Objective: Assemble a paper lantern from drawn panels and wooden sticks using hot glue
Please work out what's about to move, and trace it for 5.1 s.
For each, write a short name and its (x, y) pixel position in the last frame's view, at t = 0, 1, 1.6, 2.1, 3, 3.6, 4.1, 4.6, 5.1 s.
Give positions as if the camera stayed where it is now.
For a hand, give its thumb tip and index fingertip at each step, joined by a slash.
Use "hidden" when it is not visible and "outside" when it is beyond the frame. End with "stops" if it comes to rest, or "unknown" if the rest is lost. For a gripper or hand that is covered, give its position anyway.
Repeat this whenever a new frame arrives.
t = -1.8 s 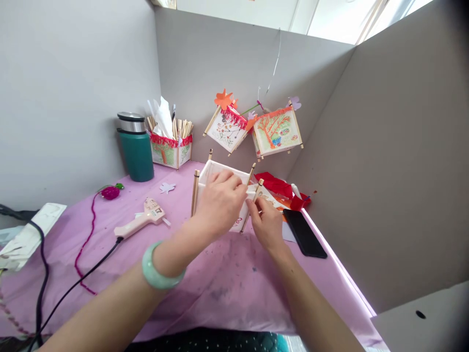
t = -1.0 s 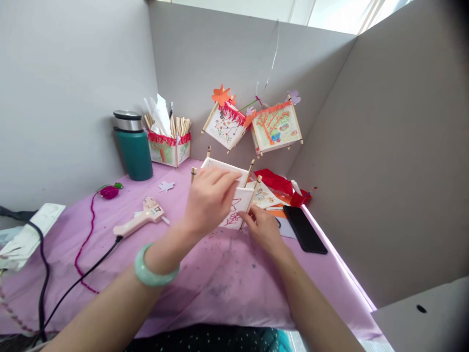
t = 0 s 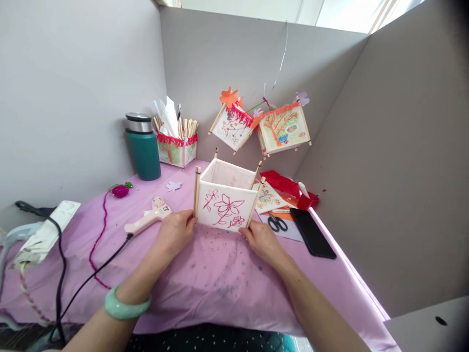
left hand: (194, 219)/(196, 223) (195, 215)/(196, 222) (195, 216)/(195, 221) (194, 217)/(193, 217) (258, 198)/(255, 193) (214, 198)/(216, 200) (208, 193)/(214, 191) (204, 221)/(198, 225) (202, 215)/(198, 218)
right hand: (243, 229)/(243, 231) (242, 229)/(238, 233) (243, 231)/(240, 234) (249, 235)/(246, 235) (251, 185)/(250, 190) (258, 198)/(260, 208) (254, 202)/(256, 210) (246, 220)/(250, 222) (244, 219)/(247, 221)

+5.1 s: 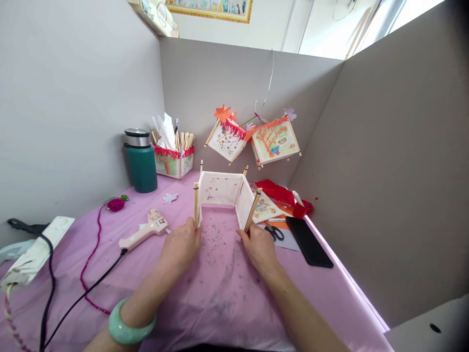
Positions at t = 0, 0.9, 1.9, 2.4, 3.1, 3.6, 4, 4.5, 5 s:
three-panel lantern frame with wooden sticks: (224, 198) (224, 196) (224, 194) (224, 194) (223, 190) stops
butterfly drawing panel: (267, 208) (265, 207) (230, 230) (227, 226) (231, 221) (230, 214) (230, 216) stops
left hand: (198, 227)/(194, 231) (197, 230)/(192, 230) (193, 233)/(193, 236) (189, 218)/(189, 214) (238, 207)/(241, 208) (237, 198)/(234, 203) (239, 198)/(238, 202) (239, 198)/(237, 206) (238, 201)/(237, 207)
right hand: (240, 230)/(243, 231) (271, 204)/(273, 204) (256, 228)/(257, 222) (250, 232)/(251, 239) (260, 199)/(259, 195) (260, 196)/(259, 202) (259, 201)/(257, 200) (253, 213)/(250, 218) (252, 215)/(249, 219)

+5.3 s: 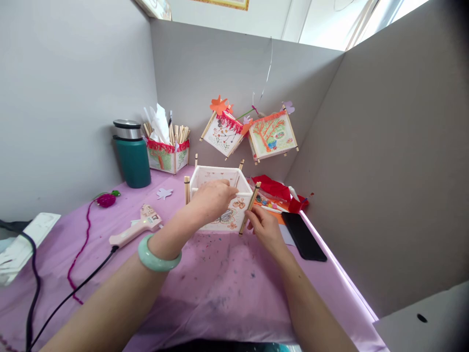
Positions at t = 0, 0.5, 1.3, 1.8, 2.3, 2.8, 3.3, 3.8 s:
butterfly drawing panel: (224, 212) (222, 213) (214, 211) (214, 213) (223, 214) stops
left hand: (234, 195)/(232, 201) (237, 195)/(236, 200) (176, 213)/(178, 201) (187, 232)/(190, 227) (187, 232)/(190, 227) (187, 231)/(190, 227) (187, 232)/(191, 227) (189, 228)/(192, 223)
right hand: (247, 211)/(245, 217) (255, 206)/(255, 202) (245, 198)/(238, 196) (246, 200)/(237, 197) (248, 198)/(239, 196) (249, 199)/(238, 196) (245, 200)/(235, 197) (245, 201)/(235, 197)

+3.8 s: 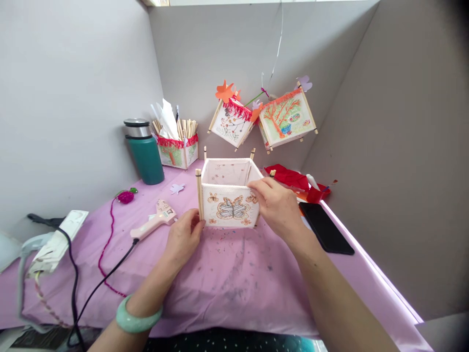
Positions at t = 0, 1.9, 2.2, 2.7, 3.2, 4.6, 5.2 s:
butterfly drawing panel: (231, 207) (266, 254) (267, 258) stops
pink hot glue gun: (158, 217) (158, 217) (160, 216) (145, 191) (270, 212) (238, 208) (238, 208)
left hand: (202, 221)/(205, 216) (188, 219)/(190, 213) (156, 227)/(146, 225) (135, 215)/(125, 204) (203, 218)/(206, 212) (198, 182)/(198, 180) (198, 182)/(197, 181)
right hand: (258, 191)/(248, 188) (288, 222)/(280, 228) (282, 221)/(276, 225) (221, 252)/(216, 256) (245, 224)/(233, 221) (228, 206)/(215, 220) (227, 205)/(216, 221)

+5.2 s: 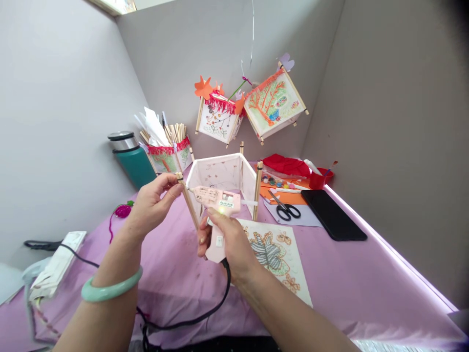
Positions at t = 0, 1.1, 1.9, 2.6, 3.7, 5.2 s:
pink hot glue gun: (220, 209) (221, 218) (221, 224) (220, 228) (220, 233) (219, 235)
right hand: (209, 207)/(201, 226) (212, 215)/(205, 235) (213, 222)/(208, 243) (213, 226)/(209, 248) (213, 229)/(209, 250) (212, 230)/(209, 250)

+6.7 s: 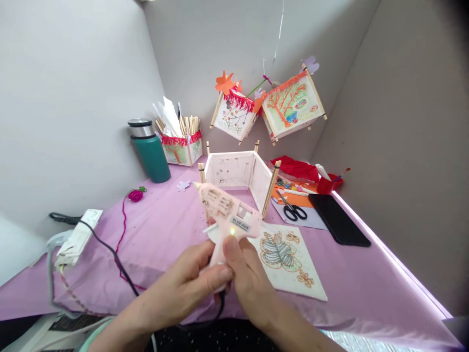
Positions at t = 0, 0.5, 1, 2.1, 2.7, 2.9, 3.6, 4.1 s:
butterfly drawing panel: (283, 256) (277, 255) (263, 243) (241, 203) (240, 202) stops
pink hot glue gun: (229, 218) (157, 204) stops
left hand: (227, 262)/(225, 270) (163, 214)/(151, 229) (196, 188)/(195, 182) (205, 180)/(206, 178) stops
right hand: (224, 240)/(212, 241) (295, 248)/(302, 237) (296, 235)/(290, 237) (269, 204)/(267, 210) (268, 203)/(263, 205) (267, 202)/(262, 203) (264, 200)/(261, 204) (264, 200)/(259, 202)

